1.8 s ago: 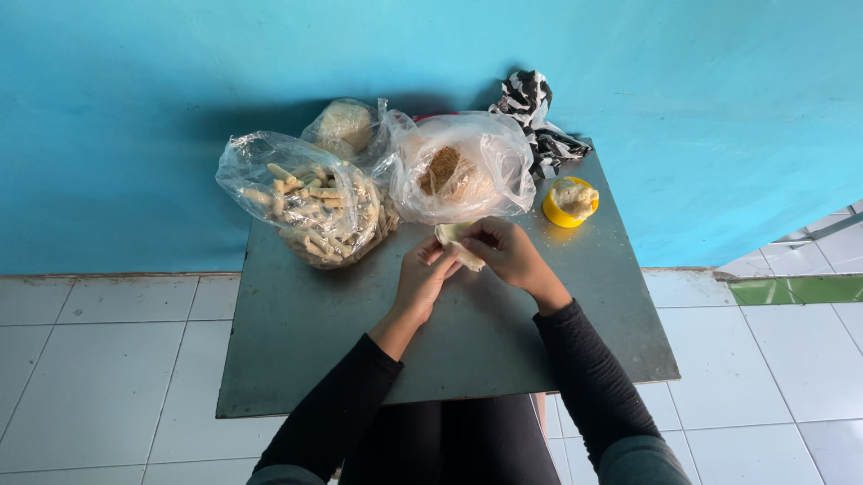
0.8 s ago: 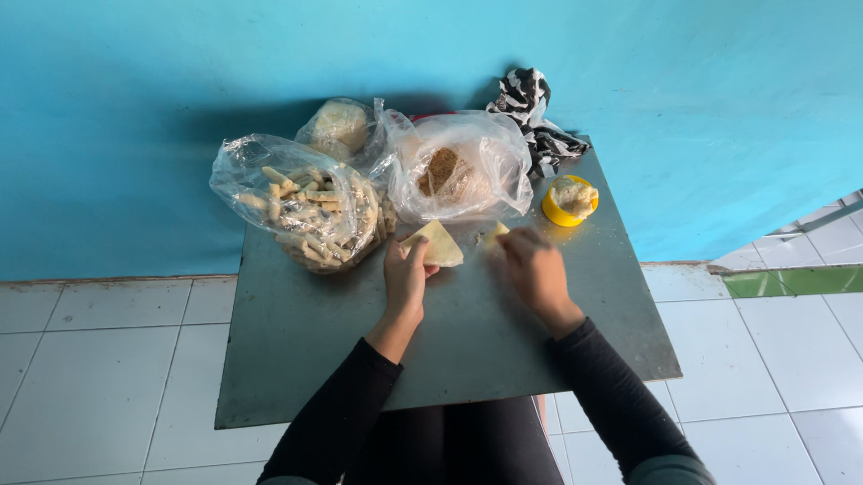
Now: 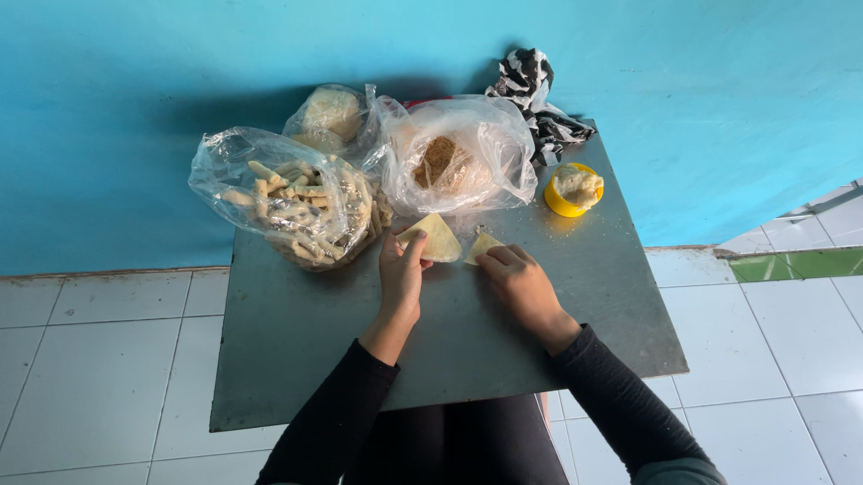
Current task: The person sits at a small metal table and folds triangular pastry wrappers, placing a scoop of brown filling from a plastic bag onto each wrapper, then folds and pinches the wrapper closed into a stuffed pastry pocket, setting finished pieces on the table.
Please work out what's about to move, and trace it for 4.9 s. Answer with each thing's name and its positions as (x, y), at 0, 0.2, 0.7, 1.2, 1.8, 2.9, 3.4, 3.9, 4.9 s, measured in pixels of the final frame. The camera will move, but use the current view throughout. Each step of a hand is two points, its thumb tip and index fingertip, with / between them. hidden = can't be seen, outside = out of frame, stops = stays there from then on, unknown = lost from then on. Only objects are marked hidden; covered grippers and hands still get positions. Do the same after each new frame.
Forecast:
stack of triangular pastry wrappers: (433, 238) (447, 239) (465, 246) (463, 246) (464, 248) (431, 235) (438, 237) (444, 240) (434, 236)
left hand: (421, 233)/(418, 226) (422, 230)/(431, 228) (476, 267)/(467, 234) (473, 258)/(465, 237) (468, 253)/(463, 236) (420, 231)/(413, 225) (429, 233)/(423, 226) (435, 236)/(431, 230) (424, 235)/(417, 227)
right hand: (493, 275)/(480, 258) (482, 266)/(482, 239) (486, 258)/(479, 247) (478, 263)/(473, 254) (486, 256)/(478, 256) (502, 255)/(500, 248) (492, 273)/(489, 266) (479, 280)/(492, 255) (502, 268)/(496, 260)

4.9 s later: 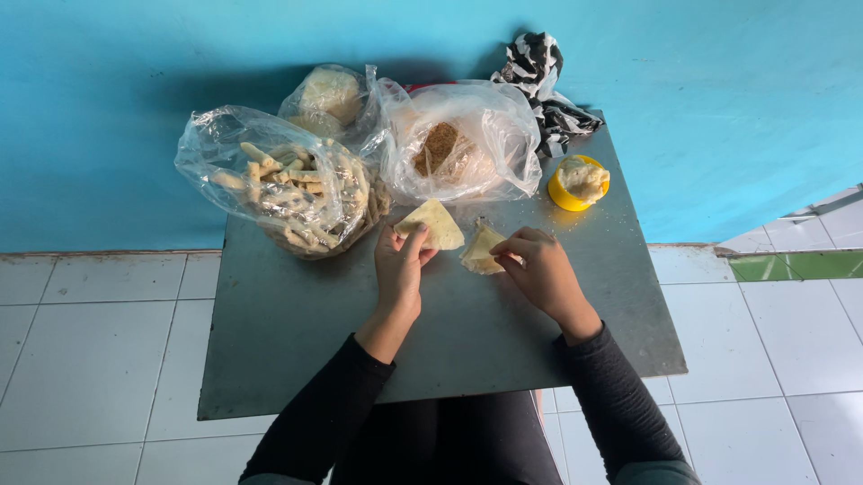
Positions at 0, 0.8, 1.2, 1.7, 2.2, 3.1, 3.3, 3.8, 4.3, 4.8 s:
stack of triangular pastry wrappers: (433, 226) (437, 230) (464, 236) (473, 238) (438, 227) (447, 233) (449, 234) (477, 242) stops
single triangular pastry wrapper: (484, 247) (485, 249) (494, 264) (494, 264) hidden hidden hidden hidden hidden hidden
single triangular pastry wrapper: hidden hidden hidden hidden (496, 247) (487, 253) (487, 255) (498, 273) stops
left hand: (422, 225)/(416, 217) (427, 227)/(424, 220) (448, 239)/(454, 232) (471, 255)/(468, 236) (425, 229)/(423, 222) (438, 233)/(436, 227) (438, 234)/(436, 228) (483, 268)/(475, 240) (477, 264)/(475, 236) (469, 254)/(468, 237)
right hand: (501, 261)/(496, 253) (499, 273)/(493, 263) (477, 280)/(499, 246) (486, 259)/(486, 247) (516, 255)/(509, 247) (498, 278)/(494, 270) (493, 285)/(490, 269) (485, 271)/(488, 254) (488, 263)/(485, 248) (492, 261)/(484, 251)

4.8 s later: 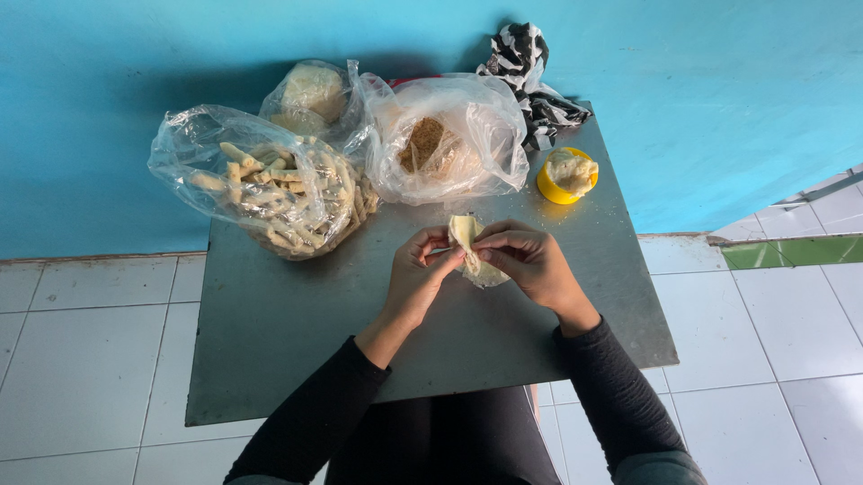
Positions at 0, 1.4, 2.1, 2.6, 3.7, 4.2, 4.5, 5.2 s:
stack of triangular pastry wrappers: (464, 237) (441, 219) (440, 221) (441, 223) (468, 242) (464, 239) (471, 237) (435, 223)
single triangular pastry wrapper: hidden (531, 216) (486, 261) (485, 263) (488, 275) (488, 275) (488, 275) hidden
left hand: (460, 250)/(459, 232) (420, 228)/(422, 224) (421, 225)/(423, 221) (421, 226)/(423, 223) (458, 244)/(460, 242) (467, 247)/(462, 239) (459, 243)/(459, 235) (416, 225)/(418, 222)
right hand: (484, 257)/(475, 247) (552, 199)/(536, 197) (500, 273)/(491, 266) (496, 277)/(489, 270) (490, 244)/(487, 236) (484, 249)/(481, 234) (507, 224)/(498, 221) (502, 290)/(495, 276)

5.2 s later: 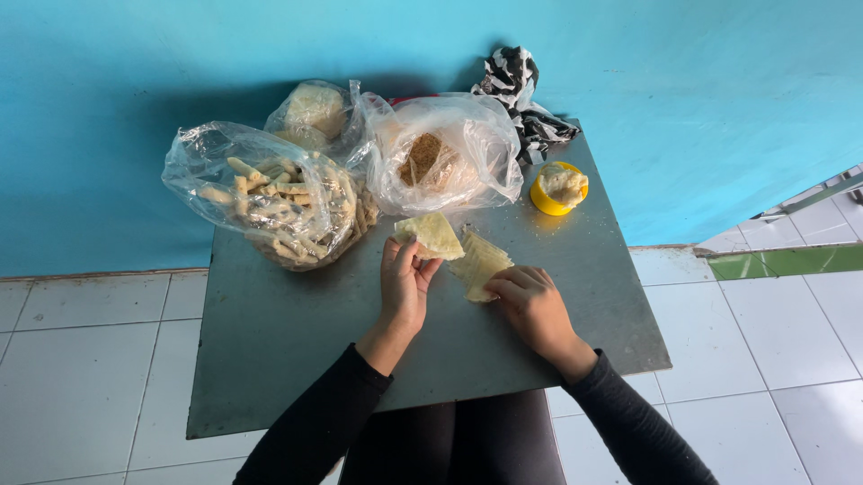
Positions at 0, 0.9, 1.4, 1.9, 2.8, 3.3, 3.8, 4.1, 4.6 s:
stack of triangular pastry wrappers: (431, 236) (456, 244) (476, 255) (432, 234) (467, 256) stops
single triangular pastry wrapper: hidden hidden (506, 253) (489, 287) (490, 299) stops
left hand: (413, 238)/(415, 235) (450, 248)/(447, 246) (468, 259)/(468, 252) (419, 236)/(418, 244) (460, 263)/(459, 266) (473, 270)/(469, 256) (470, 264)/(468, 256) (469, 264)/(463, 253) (459, 256)/(451, 251)
right hand: (498, 300)/(491, 286) (495, 294)/(501, 269) (520, 253)/(512, 251) (508, 302)/(499, 289) (474, 279)/(483, 260) (492, 271)/(486, 264) (499, 256)/(493, 256) (484, 274)/(487, 255) (528, 260)/(518, 256)

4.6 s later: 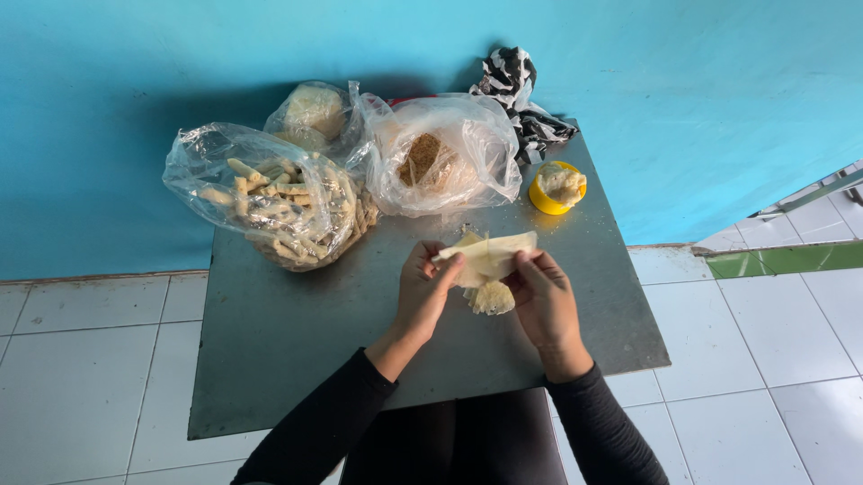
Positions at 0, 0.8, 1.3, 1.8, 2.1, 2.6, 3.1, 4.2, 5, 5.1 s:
stack of triangular pastry wrappers: (469, 261) (438, 245) (456, 252) (475, 286) (471, 293) (342, 302) (319, 308) (312, 311) stops
single triangular pastry wrapper: (511, 251) (496, 294) (495, 309) (495, 309) hidden hidden hidden hidden hidden hidden
left hand: (458, 256)/(451, 251) (424, 240)/(419, 238) (452, 250)/(443, 245) (454, 279)/(456, 270) (464, 302)/(469, 283) (322, 305)/(318, 290) (333, 316)/(318, 296) (499, 324)/(459, 281) (495, 320)/(456, 278) (494, 319)/(457, 278)
right hand: (527, 259)/(517, 255) (507, 317)/(498, 299) (490, 327)/(497, 294) (521, 267)/(504, 267) (477, 302)/(473, 284) (511, 295)/(507, 282) (499, 317)/(491, 300) (546, 206)/(563, 186) (553, 199)/(576, 171) (565, 196)/(577, 169)

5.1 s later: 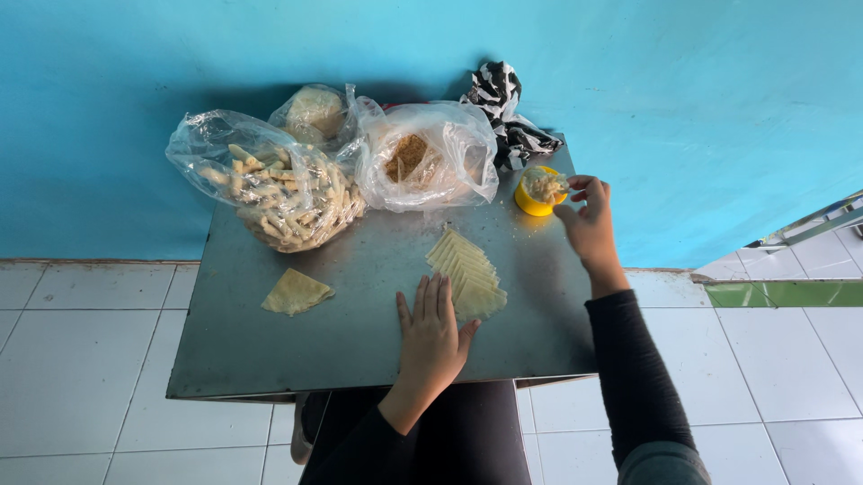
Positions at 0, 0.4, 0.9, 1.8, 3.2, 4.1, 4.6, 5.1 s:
left hand: (476, 321)/(443, 279) (476, 303)/(440, 259) (482, 307)/(445, 264) (489, 318)/(439, 268) stops
right hand: (552, 207)/(565, 182) (493, 274)/(477, 280) (513, 302)/(482, 287) (505, 289)/(471, 294) (494, 252)/(458, 235) (488, 256)/(461, 237) (522, 304)/(476, 294) (528, 288)/(488, 286)

